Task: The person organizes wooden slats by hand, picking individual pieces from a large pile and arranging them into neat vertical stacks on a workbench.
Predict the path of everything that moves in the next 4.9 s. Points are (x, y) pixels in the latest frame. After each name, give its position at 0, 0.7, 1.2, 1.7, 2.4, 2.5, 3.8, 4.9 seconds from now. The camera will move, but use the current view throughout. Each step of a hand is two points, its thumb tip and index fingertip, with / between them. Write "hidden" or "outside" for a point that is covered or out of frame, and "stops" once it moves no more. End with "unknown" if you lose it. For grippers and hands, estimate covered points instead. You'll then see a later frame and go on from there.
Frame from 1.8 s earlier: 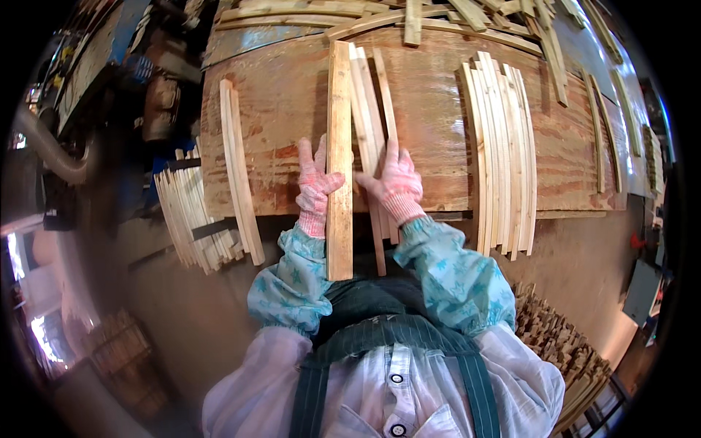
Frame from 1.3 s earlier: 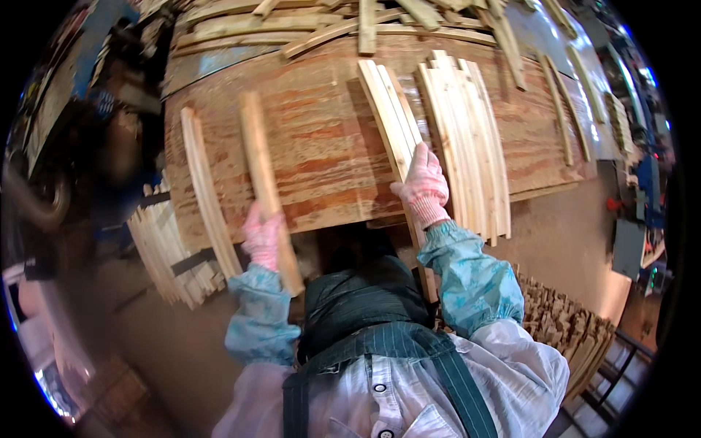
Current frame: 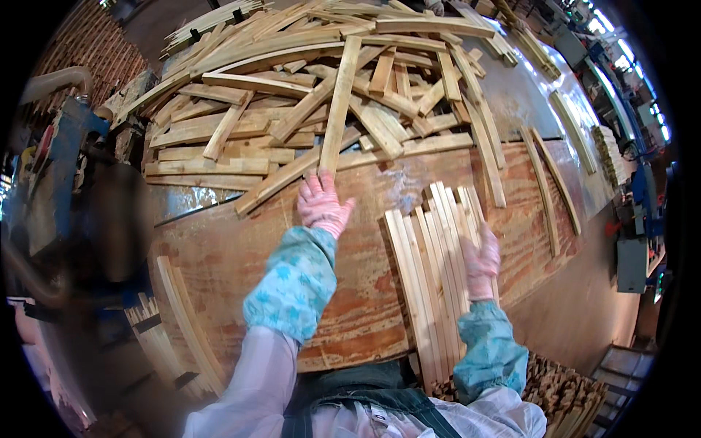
pinkish wooden slat: (341, 104) (277, 204) (303, 266) (303, 256) (295, 267) (298, 268) (150, 348) (133, 364)
pale wooden slat: (376, 129) (359, 145) (303, 324) (305, 313) (292, 299) (296, 298) (153, 341) (136, 355)
pair of tan wooden slats: hidden hidden (322, 329) (323, 327) (305, 324) (306, 321) (345, 283) (314, 298)
left hand: (344, 204)/(324, 171) (287, 290)/(291, 263) (308, 371)/(310, 350) (320, 357)/(308, 335) (303, 364)/(287, 342) (303, 362)/(288, 342) (165, 363)/(165, 365) (153, 384)/(141, 378)
right hand: (464, 243)/(482, 226) (377, 211)/(386, 186) (357, 385)/(325, 368) (348, 361)/(334, 360) (322, 360)/(306, 361) (318, 361)/(307, 361) (354, 311)/(365, 302) (313, 320)/(339, 307)

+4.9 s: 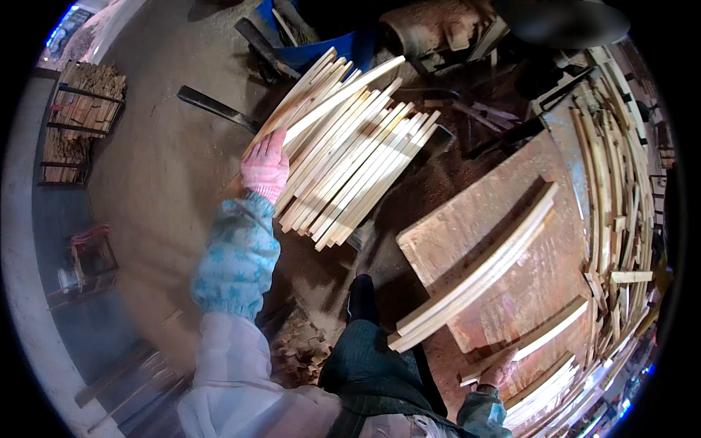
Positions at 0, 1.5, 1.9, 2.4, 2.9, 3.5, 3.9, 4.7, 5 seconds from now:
pair of tan wooden slats: (532, 342) (530, 325) (530, 325) (530, 325) (530, 325) (544, 320) (543, 313) (536, 313) (527, 321)
cream wooden slat: hidden (626, 306) (626, 306) (628, 310) (594, 320) (549, 318) (546, 309) (536, 310) (532, 311)
tan wooden slat: hidden hidden (615, 320) (600, 364) (569, 370) (544, 323) (548, 319) (525, 312) (534, 320)
light brown wooden slat: hidden hidden hidden hidden hidden (625, 337) (620, 329) (532, 323) (534, 326)
left hand: (280, 152)/(280, 127) (487, 387)/(496, 375) (584, 338)/(600, 326) (619, 286)/(623, 275) (546, 345)/(559, 316) (510, 345)/(525, 312) (513, 352)/(538, 322) (527, 314)/(541, 302) (579, 285)/(584, 271)
right hand: (517, 349)/(515, 352) (532, 348)/(534, 339) (602, 319)/(597, 312) (583, 367)/(588, 357) (539, 396)/(539, 384) (541, 347)/(545, 337) (605, 330)/(609, 329) (490, 359)/(495, 342) (601, 307)/(608, 303)

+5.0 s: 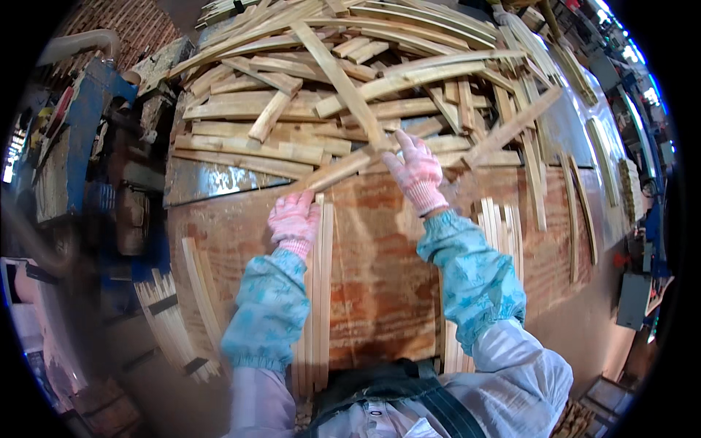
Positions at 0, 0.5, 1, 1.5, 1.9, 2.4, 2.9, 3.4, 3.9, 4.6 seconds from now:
long brownish wooden slat: (350, 164) (352, 146) (282, 289) (257, 255) (224, 296) (220, 302) stops
yellow-tan wooden slat: (341, 85) (383, 119) (372, 271) (337, 290) stops
pale pinkish wooden slat: (273, 112) (273, 112) (273, 112) (273, 112) (276, 111) (298, 185) (275, 215) (266, 296) (284, 300) (284, 300)
long tan wooden slat: hidden hidden hidden hidden hidden (313, 72) (336, 109) (376, 265) (343, 291) (343, 291)
whitish wooden slat: hidden hidden hidden hidden hidden hidden hidden (324, 125) (324, 125) (335, 179)
pale yellow wooden slat: hidden hidden hidden hidden hidden hidden hidden hidden (364, 70) (449, 209)
left hand: (318, 210)/(309, 194) (312, 170)/(314, 148) (290, 352)/(280, 337) (286, 331)/(276, 315) (248, 348)/(217, 330) (288, 217)/(291, 199) (252, 271)/(292, 249) (269, 356)/(266, 335) (266, 249)/(254, 232) (293, 227)/(312, 230)
right hand: (382, 164)/(398, 138) (392, 173)/(406, 142) (359, 338)/(363, 320) (303, 330)/(302, 317) (275, 124)/(279, 129) (316, 227)/(326, 221) (380, 158)/(372, 151) (377, 342)/(384, 307) (364, 205)/(367, 205) (447, 244)/(422, 230)

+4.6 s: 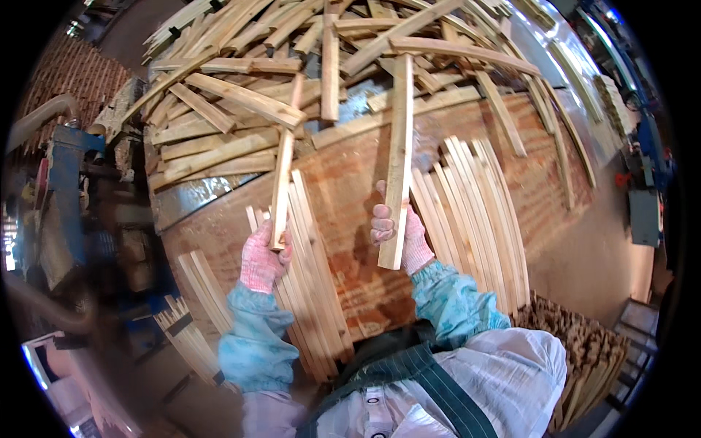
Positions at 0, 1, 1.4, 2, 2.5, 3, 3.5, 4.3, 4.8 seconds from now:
whitish wooden slat: (285, 164) (277, 288) (276, 288) (274, 288) (274, 288) (274, 288) (274, 288) (274, 288) (271, 293)
pale yellow wooden slat: (399, 160) (342, 268) stops
reddish tan wooden slat: (246, 99) (235, 117) (249, 145) (250, 270) (258, 273) stops
rough golden wooden slat: hidden (266, 66) (266, 66) (338, 160) (333, 232) (236, 293) (245, 304) (557, 419) hidden
beige wooden slat: (330, 60) (330, 60) (330, 60) (330, 60) (330, 60) (346, 74) (351, 236) (446, 271) (446, 271)
left hand: (262, 219)/(281, 218) (296, 345)/(284, 337) (266, 181)/(280, 174) (280, 340)/(269, 330) (308, 321)/(300, 294) (269, 322)/(267, 310) (273, 332)/(272, 316) (308, 362)/(274, 347) (330, 354)/(286, 332)
right hand: (411, 195)/(383, 189) (287, 166)/(294, 135) (291, 150)/(295, 144) (366, 225)/(367, 200) (353, 304)/(361, 279) (341, 121)/(358, 100) (379, 317)/(373, 297) (550, 396)/(555, 397) (361, 317)/(390, 277)

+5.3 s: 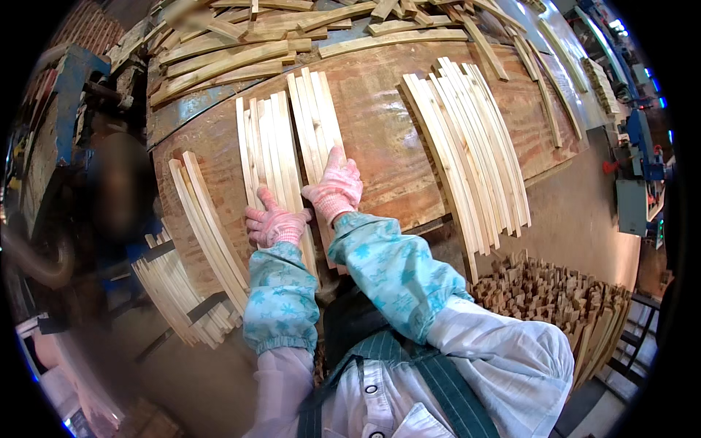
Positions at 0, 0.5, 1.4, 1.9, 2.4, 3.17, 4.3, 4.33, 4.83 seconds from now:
pair of tan wooden slats: (287, 175) (297, 191) (305, 192) (303, 185) (319, 184) (334, 176) (339, 198) (338, 199) (335, 216)
cream wooden slat: (274, 178) (278, 196) (285, 200) (288, 217) (288, 217) (288, 217) (278, 215) (278, 218) (282, 260)
tan wooden slat: (310, 164) (309, 183) (365, 158) stops
light brown wooden slat: (320, 162) (315, 182) (374, 157) stops
yellow-tan wooden slat: (330, 159) (322, 183) (382, 153) stops
pale pinkish wooden slat: (263, 178) (272, 195) (271, 194) (271, 193) (275, 191) (285, 194) (273, 200) (273, 203) (301, 227)
long tan wooden slat: (337, 159) (327, 184) (390, 154) stops
whitish wooden slat: (254, 184) hidden hidden (265, 197) (267, 196) (272, 199) (267, 199) (268, 202) (295, 229)
pale yellow wooden slat: (344, 159) (332, 186) (398, 154) stops
reddish tan wooden slat: (244, 170) (244, 170) (244, 170) (244, 170) (252, 180) (259, 197) (258, 195) (261, 197) (285, 222)
left hand: (308, 216)/(256, 192) (295, 210)/(254, 188) (310, 221)/(262, 196) (327, 223)/(284, 194) (284, 232)/(249, 215) (337, 271)/(310, 242) (310, 243)/(267, 229) (310, 245)/(269, 230) (297, 278)/(327, 242)
right hand: (313, 193)/(342, 151) (295, 210)/(329, 169) (321, 211)/(332, 191) (314, 203)/(321, 199) (302, 207)/(341, 172) (336, 204)/(355, 158) (331, 207)/(329, 181) (330, 208)/(329, 180) (327, 213)/(319, 204)

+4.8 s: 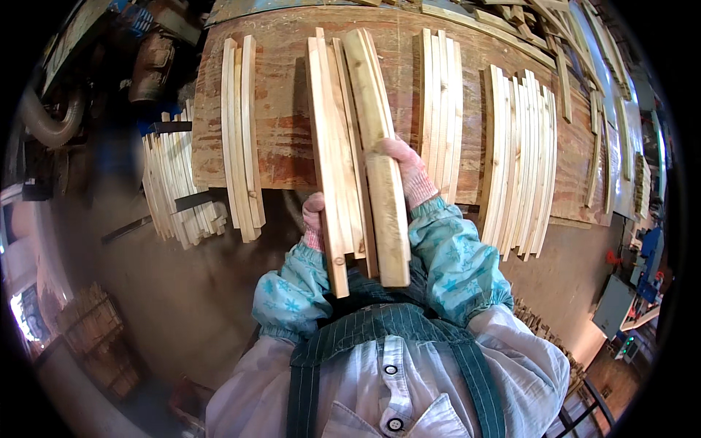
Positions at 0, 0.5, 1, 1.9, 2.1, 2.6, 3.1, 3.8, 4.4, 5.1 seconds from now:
pair of tan wooden slats: (382, 153) (376, 140) (369, 131) (534, 169) (538, 166) (538, 166) (538, 166) hidden hidden hidden
cream wooden slat: (325, 164) (318, 164) (323, 144) (498, 162) (498, 162) (498, 162) hidden hidden hidden hidden
tan wooden slat: (427, 115) (427, 115) (427, 115) (427, 115) (420, 123) (398, 148) (482, 160) (493, 153) (489, 146) (489, 146)
light brown wooden slat: (436, 118) (436, 118) (436, 118) (436, 118) (429, 128) (410, 149) (496, 163) (504, 155) (508, 147) hidden
yellow-tan wooden slat: (444, 116) (444, 116) (444, 116) (444, 116) (437, 129) (420, 149) (502, 164) (510, 157) (511, 154) hidden
pale pinkish wooden slat: (345, 148) (344, 152) (344, 135) (511, 166) (511, 166) (511, 166) hidden hidden hidden hidden
long tan wooden slat: (451, 120) (451, 120) (451, 120) (451, 120) (444, 133) (429, 150) (510, 168) (518, 160) (519, 157) hidden
whitish wooden slat: (336, 148) (333, 147) (334, 134) (503, 165) (503, 165) (503, 165) hidden hidden hidden hidden
pale yellow wooden slat: (458, 125) (458, 125) (458, 125) (458, 125) (449, 136) (438, 149) (518, 168) (525, 162) (526, 158) hidden
reddish tan wooden slat: (330, 137) (324, 139) (329, 125) (499, 162) (499, 162) (499, 162) hidden hidden hidden hidden
long cream wooden slat: (493, 31) (493, 31) (493, 31) (493, 31) (493, 31) (493, 31) (493, 31) (493, 31) (513, 45) (402, 61)
flat beige wooden slat: (565, 87) (565, 87) (565, 87) (565, 87) (565, 87) (565, 87) (565, 87) (565, 87) (571, 63) (575, 92)
left hand: (320, 197)/(363, 175) (305, 181)/(341, 173) (353, 184)/(331, 147) (469, 156)/(464, 106) (455, 150)/(418, 105) (385, 123)/(394, 120) (498, 189)/(473, 140) (490, 193)/(474, 158) (481, 41)/(485, 14) (384, 71)/(385, 74)
right hand: (379, 145)/(369, 135) (389, 126)/(379, 136) (359, 150)/(381, 126) (549, 188)/(556, 187) (554, 178)/(571, 179) (436, 169)/(429, 152) (500, 215)/(504, 192) (552, 176)/(550, 179) (568, 109)/(581, 99) (566, 131)/(547, 115)

